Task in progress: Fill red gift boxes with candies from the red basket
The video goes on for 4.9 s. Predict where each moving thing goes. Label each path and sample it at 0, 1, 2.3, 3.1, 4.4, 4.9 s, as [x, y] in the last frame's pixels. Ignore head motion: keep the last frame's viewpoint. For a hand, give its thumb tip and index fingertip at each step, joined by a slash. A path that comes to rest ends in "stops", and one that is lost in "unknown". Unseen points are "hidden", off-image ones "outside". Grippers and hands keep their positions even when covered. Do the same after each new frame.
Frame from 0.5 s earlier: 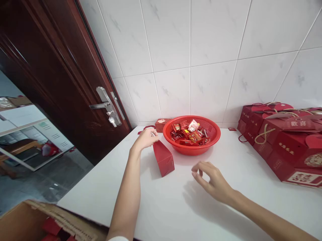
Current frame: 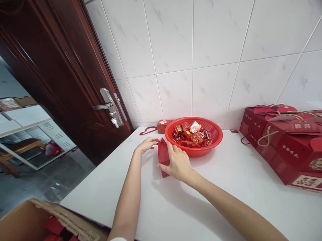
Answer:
red gift box with oval window: [164, 158] [187, 163] [192, 172] stops
left hand: [157, 143]/[161, 141] [180, 146]/[186, 138] unknown
right hand: [159, 165]/[166, 144] [192, 164]/[191, 153] [203, 127]/[203, 127] [197, 127]/[199, 129] [201, 125]/[203, 126] [204, 123]/[204, 125]

